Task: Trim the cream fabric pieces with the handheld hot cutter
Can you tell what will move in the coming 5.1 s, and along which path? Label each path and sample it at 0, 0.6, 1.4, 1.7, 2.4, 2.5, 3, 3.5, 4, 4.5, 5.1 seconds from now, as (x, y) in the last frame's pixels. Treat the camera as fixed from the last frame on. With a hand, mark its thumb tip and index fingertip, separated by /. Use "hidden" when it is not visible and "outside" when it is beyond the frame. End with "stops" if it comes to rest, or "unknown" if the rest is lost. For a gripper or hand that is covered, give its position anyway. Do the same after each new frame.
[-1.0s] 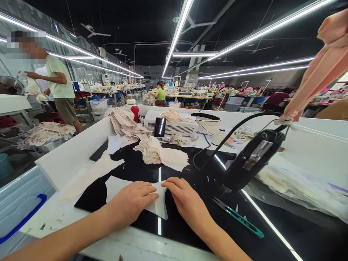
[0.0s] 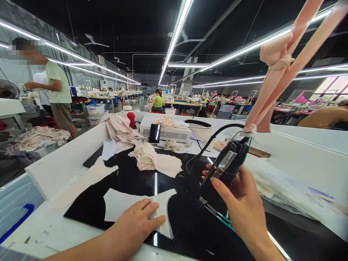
black handheld hot cutter: (226, 165) (220, 190) (205, 187) (202, 187) (202, 187) (202, 187) (201, 187) (202, 188) (200, 188) stops
left hand: (148, 225)/(164, 218) (147, 226)/(165, 226) (166, 230)/(164, 239) (168, 246)/(166, 240) (169, 232)/(166, 239) (170, 232)/(166, 238) (167, 229)/(169, 236) (166, 227)/(168, 234) (164, 237)/(170, 237) stops
right hand: (208, 173)/(216, 162) (198, 185)/(209, 179) (193, 195)/(206, 178) (194, 195)/(206, 178) (193, 196)/(205, 179) (192, 196)/(205, 179) (192, 197)/(204, 180) (189, 197)/(203, 180) (192, 197)/(204, 182) (192, 196)/(203, 182) (191, 194)/(204, 179)

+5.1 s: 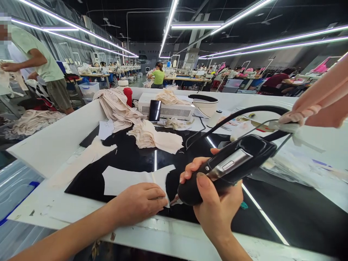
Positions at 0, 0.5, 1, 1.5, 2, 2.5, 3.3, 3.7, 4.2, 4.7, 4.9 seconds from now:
cream fabric piece: (137, 181) (138, 181) (138, 182) (139, 185) (134, 189) stops
black handheld hot cutter: (226, 167) (225, 169) (222, 169) (225, 175) (228, 148) (222, 145) (222, 150) (222, 150) (224, 150) (211, 147) (220, 147)
left hand: (164, 206)/(169, 204) (164, 206)/(169, 205) (163, 206)/(169, 206) (162, 213)/(166, 210) (168, 195)/(174, 191) (170, 192)/(173, 185) (171, 191)/(174, 187) (168, 191)/(171, 190) (165, 192)/(167, 192) stops
right hand: (196, 168)/(212, 152) (195, 171)/(210, 154) (195, 170)/(209, 155) (198, 174)/(212, 157) (205, 145)/(215, 145) (199, 145)/(209, 144) (200, 147)/(211, 143) (199, 150)/(209, 148) (201, 148)/(214, 140) (191, 146)/(201, 138) (196, 146)/(209, 136)

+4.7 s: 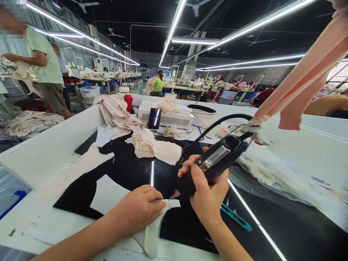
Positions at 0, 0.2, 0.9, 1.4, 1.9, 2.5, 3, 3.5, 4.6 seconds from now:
black handheld hot cutter: (213, 163) (222, 164) (219, 173) (225, 172) (225, 172) (233, 183) (236, 190) (235, 194) (205, 169)
left hand: (162, 207)/(167, 208) (163, 207)/(166, 209) (163, 208)/(166, 208) (162, 207)/(165, 208) (163, 208)/(166, 207) (146, 209)/(160, 207) (141, 210)/(156, 213) (163, 239)/(165, 212) (166, 239)/(166, 215)
right hand: (192, 161)/(203, 153) (198, 162)/(211, 151) (196, 169)/(209, 158) (201, 168)/(215, 157) (200, 167)/(213, 160) (201, 177)/(217, 178) (202, 183)/(217, 183) (201, 187)/(217, 182) (183, 167)/(193, 168)

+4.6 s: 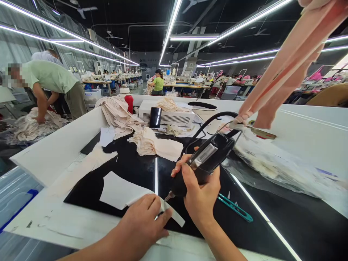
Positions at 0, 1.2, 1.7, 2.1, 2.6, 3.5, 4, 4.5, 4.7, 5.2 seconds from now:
cream fabric piece: (136, 197) (138, 198) (139, 198) (135, 193) (136, 205) (136, 206) (135, 208) (134, 207) (134, 207) (135, 212)
black handheld hot cutter: (203, 162) (199, 162) (194, 160) (216, 161) (224, 178) (222, 179) (221, 177) (210, 169) (208, 168) (203, 166)
left hand: (170, 231)/(169, 209) (160, 234)/(165, 213) (161, 229)/(165, 212) (140, 199)/(146, 202) (148, 206)/(148, 202) (163, 220)/(170, 223) (159, 218)/(169, 216) (155, 216)/(168, 215) (154, 215)/(167, 214) (163, 232)/(169, 220)
right hand: (182, 161)/(192, 161) (177, 161)/(190, 153) (173, 159)/(184, 155) (190, 159)/(201, 153) (195, 177)/(207, 164) (194, 178)/(205, 171) (193, 176)/(206, 163) (185, 169)/(195, 166) (184, 168)/(193, 166) (180, 167)/(190, 163)

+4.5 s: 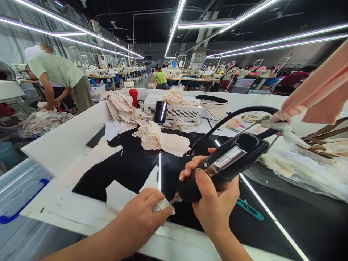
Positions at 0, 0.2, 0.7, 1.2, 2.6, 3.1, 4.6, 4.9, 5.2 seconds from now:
cream fabric piece: (139, 200) (139, 200) (140, 205) (142, 208) (144, 210) (149, 213) stops
black handheld hot cutter: (222, 165) (220, 164) (214, 162) (224, 168) (204, 156) (206, 157) (193, 148) (192, 146) (198, 147)
left hand: (160, 209)/(173, 209) (159, 209)/(173, 209) (168, 225)/(174, 214) (158, 212)/(164, 206) (160, 212)/(166, 205) (157, 195)/(162, 194) (152, 199)/(160, 196) (152, 199)/(160, 196) (151, 194)/(159, 190)
right hand: (194, 165)/(204, 162) (192, 164)/(202, 162) (187, 162)/(198, 159) (193, 170)/(207, 157) (180, 155)/(195, 145) (181, 157)/(195, 148) (173, 147)/(186, 138) (172, 146)/(185, 139) (177, 145)/(189, 144)

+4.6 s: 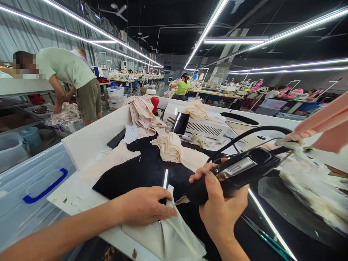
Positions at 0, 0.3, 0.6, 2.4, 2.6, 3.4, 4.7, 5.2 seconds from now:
cream fabric piece: (163, 232) (163, 232) (161, 230) outside outside outside outside outside
black handheld hot cutter: (231, 174) (230, 171) (238, 174) (265, 176) stops
teal thread snips: (268, 239) (268, 239) (268, 239) hidden hidden outside outside outside
left hand: (167, 217)/(176, 215) (167, 216)/(176, 215) (167, 210)/(175, 209) outside outside outside outside outside

